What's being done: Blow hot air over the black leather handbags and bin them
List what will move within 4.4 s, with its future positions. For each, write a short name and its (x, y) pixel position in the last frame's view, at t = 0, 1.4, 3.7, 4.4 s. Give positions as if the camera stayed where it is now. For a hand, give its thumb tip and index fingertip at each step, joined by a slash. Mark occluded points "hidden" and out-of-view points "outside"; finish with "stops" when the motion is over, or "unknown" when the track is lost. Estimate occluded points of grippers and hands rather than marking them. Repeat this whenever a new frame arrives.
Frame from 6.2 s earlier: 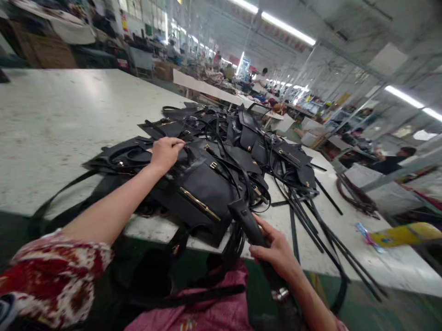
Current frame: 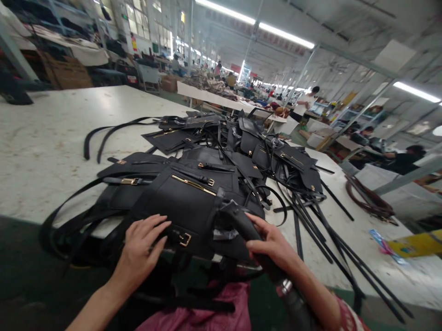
black hot air blower with hose: (254, 239) (138, 251) (299, 253) (259, 258)
black leather handbag with gold zipper: (176, 204) (165, 208) (101, 17) (172, 185)
left hand: (163, 234)/(168, 221) (125, 248)/(126, 242) (158, 49)/(153, 53) (197, 227)/(214, 215)
right hand: (249, 245)/(243, 213) (123, 263)/(131, 221) (301, 260)/(304, 238) (256, 268)/(253, 233)

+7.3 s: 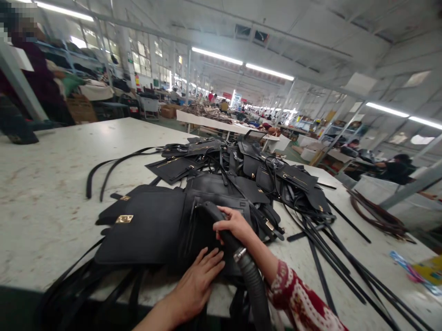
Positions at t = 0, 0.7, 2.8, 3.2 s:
black hot air blower with hose: (222, 228) (219, 299) outside (282, 315)
black leather handbag with gold zipper: (176, 228) (183, 233) (174, 235) (177, 239)
left hand: (205, 281)/(227, 264) (177, 258)/(177, 266) outside/(139, 323) (164, 292)/(164, 281)
right hand: (215, 226)/(214, 207) outside/(215, 276) outside/(283, 299) outside/(273, 281)

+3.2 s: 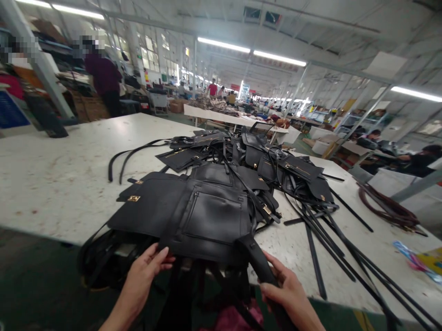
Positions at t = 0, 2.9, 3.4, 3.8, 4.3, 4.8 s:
black hot air blower with hose: (264, 274) hidden (204, 297) (188, 290) (190, 287) (226, 287)
black leather handbag with gold zipper: (181, 216) (157, 218) (192, 228) stops
right hand: (263, 285)/(261, 251) (167, 224)/(170, 194) outside/(209, 285) outside/(196, 271) (195, 326)/(195, 263) outside/(225, 266)

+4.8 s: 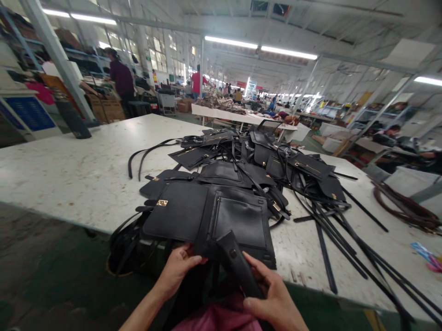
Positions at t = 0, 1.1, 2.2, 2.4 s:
black hot air blower with hose: (242, 271) (236, 249) (239, 269) (236, 262)
left hand: (202, 256)/(204, 241) (206, 246)/(209, 242) (210, 236)/(208, 248) (211, 242)/(209, 251)
right hand: (247, 308)/(239, 254) (236, 260)/(228, 231) (243, 297)/(235, 249) (235, 283)/(229, 244)

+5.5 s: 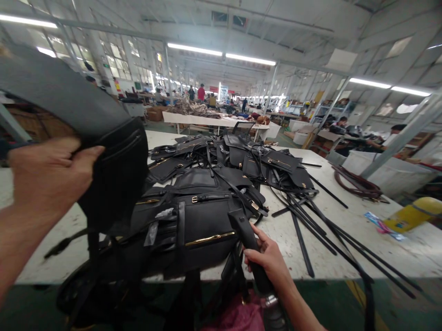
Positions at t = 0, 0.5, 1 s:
black hot air blower with hose: (251, 248) (267, 271) (235, 278)
right hand: (245, 251)/(249, 225) (264, 289)/(265, 253) (234, 299)/(227, 259)

